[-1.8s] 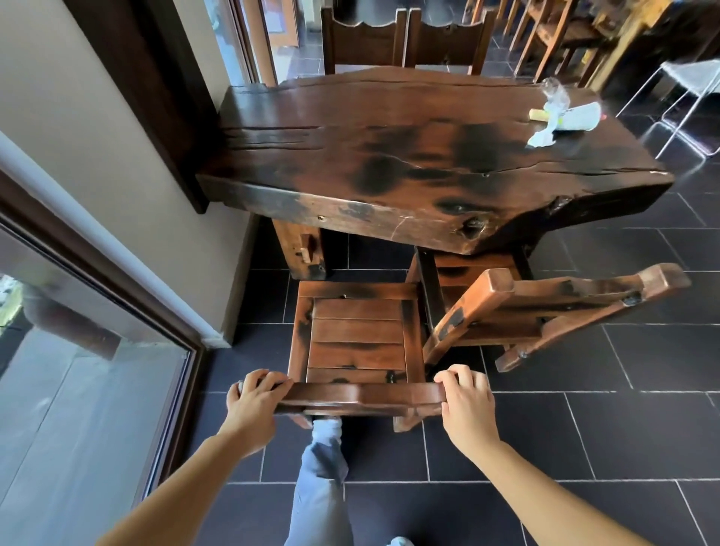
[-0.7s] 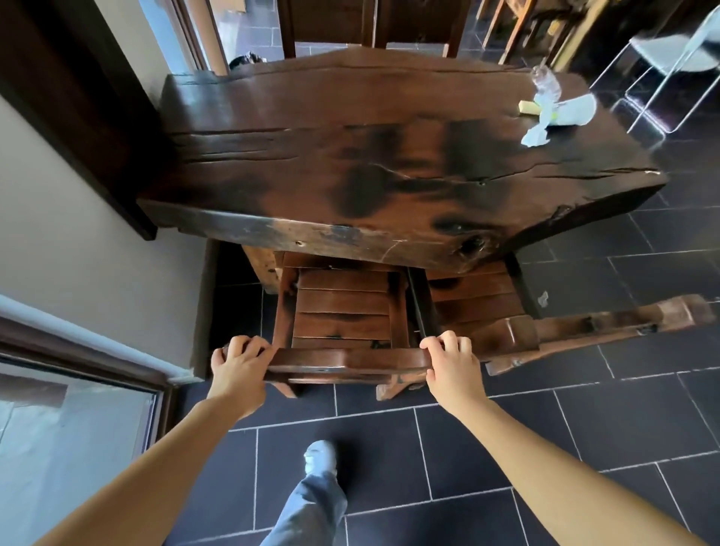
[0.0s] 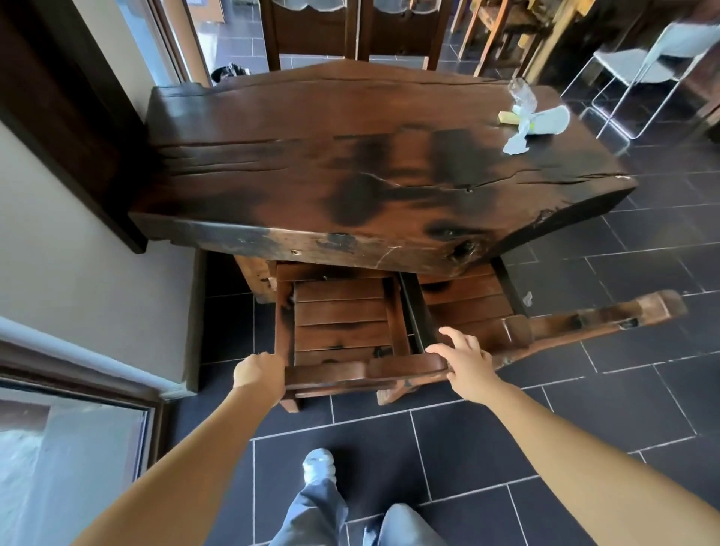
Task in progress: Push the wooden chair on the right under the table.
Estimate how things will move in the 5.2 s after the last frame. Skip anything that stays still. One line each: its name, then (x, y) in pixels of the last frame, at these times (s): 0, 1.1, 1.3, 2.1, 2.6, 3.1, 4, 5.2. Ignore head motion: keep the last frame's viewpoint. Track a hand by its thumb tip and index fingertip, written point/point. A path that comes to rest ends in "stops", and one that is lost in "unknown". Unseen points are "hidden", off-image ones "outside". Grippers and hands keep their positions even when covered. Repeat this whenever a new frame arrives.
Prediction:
brown wooden chair: (343, 341) (354, 352) (357, 348) (388, 346) (388, 346) (388, 346) (364, 349) (372, 361)
wooden chair with dark seat edges: (478, 313) (478, 313) (478, 313) (485, 320) (489, 326) (495, 335) stops
left hand: (271, 378)/(276, 370) (308, 399)/(316, 384) (333, 371)/(324, 376) (508, 351)/(512, 311) (524, 362)/(522, 335) (555, 351)/(536, 343) (301, 404)/(299, 390) (315, 394)/(309, 402)
right hand: (453, 372)/(427, 349) (452, 386)/(438, 359) (458, 354)/(444, 340) (588, 331)/(570, 312) (595, 342)/(571, 328) (613, 372)/(576, 346) (472, 382)/(458, 355) (469, 379)/(464, 375)

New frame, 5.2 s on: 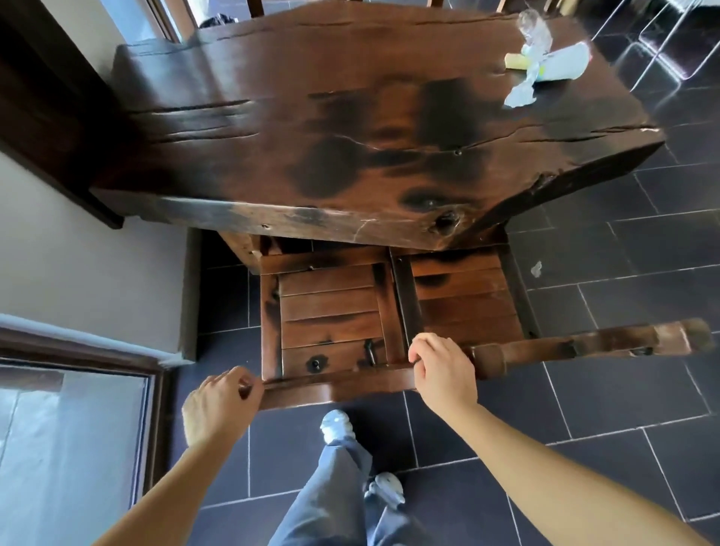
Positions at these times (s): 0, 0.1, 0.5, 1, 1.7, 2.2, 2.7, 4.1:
brown wooden chair: (330, 343) (329, 343) (328, 325) (328, 326) (332, 324) (331, 302) (336, 307) (336, 307)
wooden chair with dark seat edges: (472, 317) (472, 317) (472, 317) (472, 317) (472, 317) (472, 317) (472, 317) (492, 312)
left hand: (256, 381)/(251, 388) (256, 385)/(251, 392) (258, 361)/(248, 370) (257, 362)/(251, 370) (259, 345)/(253, 358) (263, 308)/(256, 320) (362, 308)/(353, 297) (492, 333)/(499, 338)
right hand: (423, 367)/(416, 364) (424, 362)/(415, 367) (412, 326)/(411, 330) (417, 324)/(415, 331) (422, 321)/(414, 327) (414, 281)/(413, 286) (541, 310)/(531, 312) (655, 315)/(659, 327)

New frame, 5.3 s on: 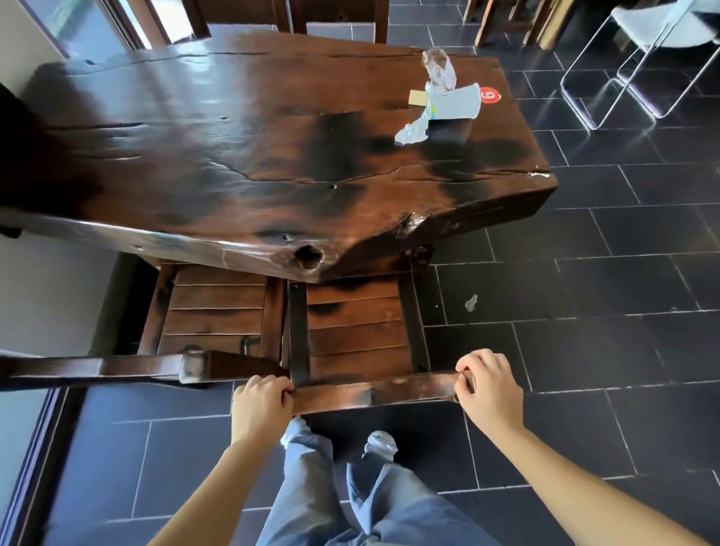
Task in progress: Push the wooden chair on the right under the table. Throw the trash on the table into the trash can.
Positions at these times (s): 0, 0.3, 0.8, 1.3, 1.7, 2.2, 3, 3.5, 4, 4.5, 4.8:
brown wooden chair: (206, 332) (206, 332) (206, 332) (206, 332) (206, 332) (183, 330) (169, 332) (147, 356) (136, 349) (206, 347) (206, 347)
wooden chair with dark seat edges: (358, 347) (357, 352) (354, 340) (356, 328) (361, 332) stops
left hand: (280, 391)/(294, 386) (283, 394)/(293, 396) (277, 360)/(281, 367) (237, 351)/(246, 343) (97, 409)/(84, 372) (26, 366)/(55, 354) (51, 373)/(78, 362) (51, 399)/(67, 390) (89, 389)/(97, 359) (427, 327)/(429, 267) (568, 342)/(579, 282)
right hand: (463, 383)/(461, 377) (462, 377)/(452, 370) (451, 355)/(443, 352) (447, 334)/(448, 344) (227, 387)/(237, 347) (202, 384)/(203, 346) (212, 386)/(218, 347) (206, 416)/(214, 385) (199, 412)/(205, 370) (438, 352)/(457, 308) (619, 390)/(651, 353)

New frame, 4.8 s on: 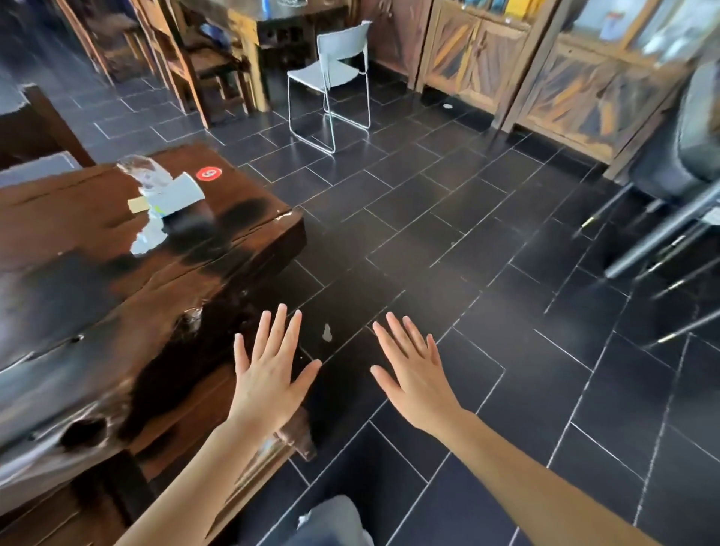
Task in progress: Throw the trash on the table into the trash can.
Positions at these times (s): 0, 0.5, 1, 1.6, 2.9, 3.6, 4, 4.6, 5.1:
clear plastic wrapper: (144, 171) (144, 171) (144, 171) (144, 171) (148, 172) (183, 157) (170, 131) (190, 135) (190, 172)
small crumpled tissue: hidden hidden (146, 198) (146, 198) (156, 197) (190, 191) (185, 150) (196, 149) (198, 185)
left hand: (317, 356)/(293, 307) (348, 226)/(327, 197) (348, 137)/(328, 106) (286, 113)/(258, 96) (160, 149)/(147, 161) (163, 156)/(166, 177) (160, 120)/(158, 128) (181, 122)/(176, 133) (184, 162)/(182, 165)
right hand: (376, 362)/(378, 320) (395, 233)/(393, 208) (367, 144)/(361, 122) (296, 105)/(278, 93) (138, 154)/(114, 161) (165, 152)/(163, 156) (151, 117)/(139, 120) (185, 122)/(178, 126) (180, 160)/(182, 166)

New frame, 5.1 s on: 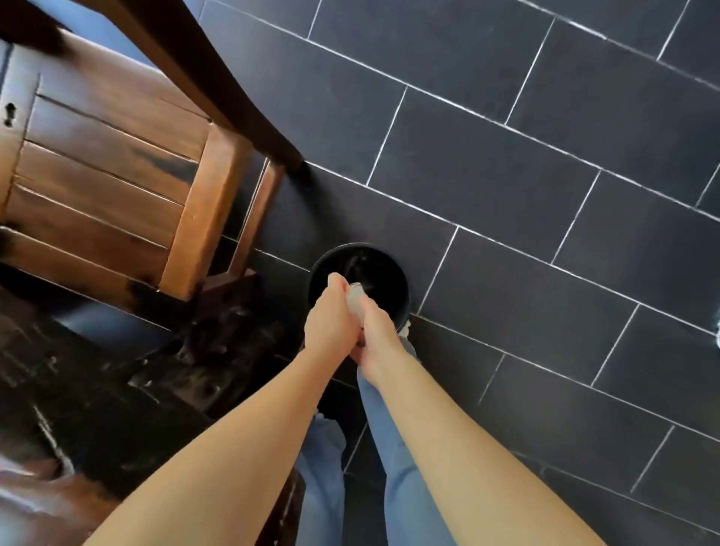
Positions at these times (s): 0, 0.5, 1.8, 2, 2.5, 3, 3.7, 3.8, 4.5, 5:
clear plastic wrapper: (356, 299) (372, 286) hidden hidden hidden hidden hidden hidden hidden hidden
small crumpled tissue: (356, 302) (374, 288) hidden hidden hidden hidden hidden hidden hidden hidden
white paper napkin: outside outside outside outside outside outside (324, 351) (348, 344) (353, 306) (353, 306)
small tan and green box: outside outside outside outside outside outside (308, 408) (346, 389) (352, 304) hidden
left hand: (359, 292)/(348, 293) (354, 314)/(314, 292) outside outside outside outside (299, 426)/(298, 382) (335, 398)/(322, 360) (331, 351)/(315, 354) (286, 370)/(255, 336)
right hand: (351, 293)/(340, 301) (374, 304)/(397, 304) outside outside outside outside (280, 395)/(285, 375) (323, 376)/(330, 370) (392, 334)/(394, 313) (332, 357)/(316, 330)

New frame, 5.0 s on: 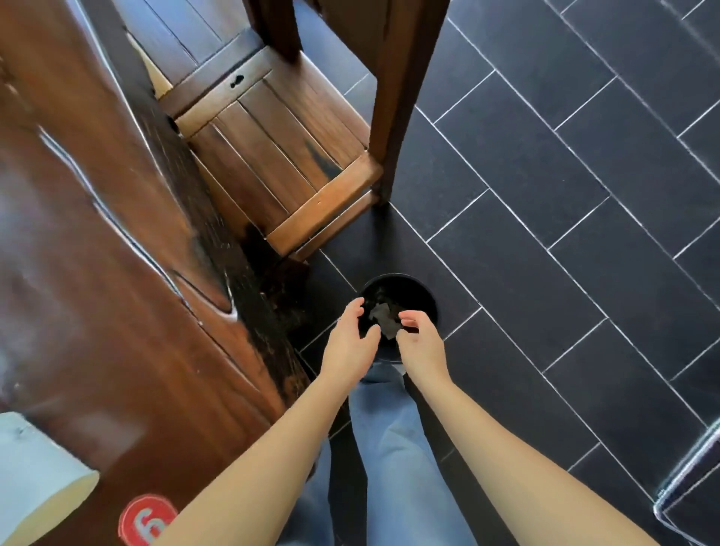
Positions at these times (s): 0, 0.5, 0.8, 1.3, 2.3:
white paper cup: (36, 478) (36, 478) (36, 478) (118, 403) (415, 353)
left hand: (377, 324)/(360, 294) (107, 350)/(81, 308) outside (72, 411)/(52, 402) (410, 347)/(409, 339)
right hand: (403, 332)/(397, 311) (202, 348)/(174, 337) (63, 437)/(61, 412) (93, 415)/(95, 387) (434, 345)/(427, 345)

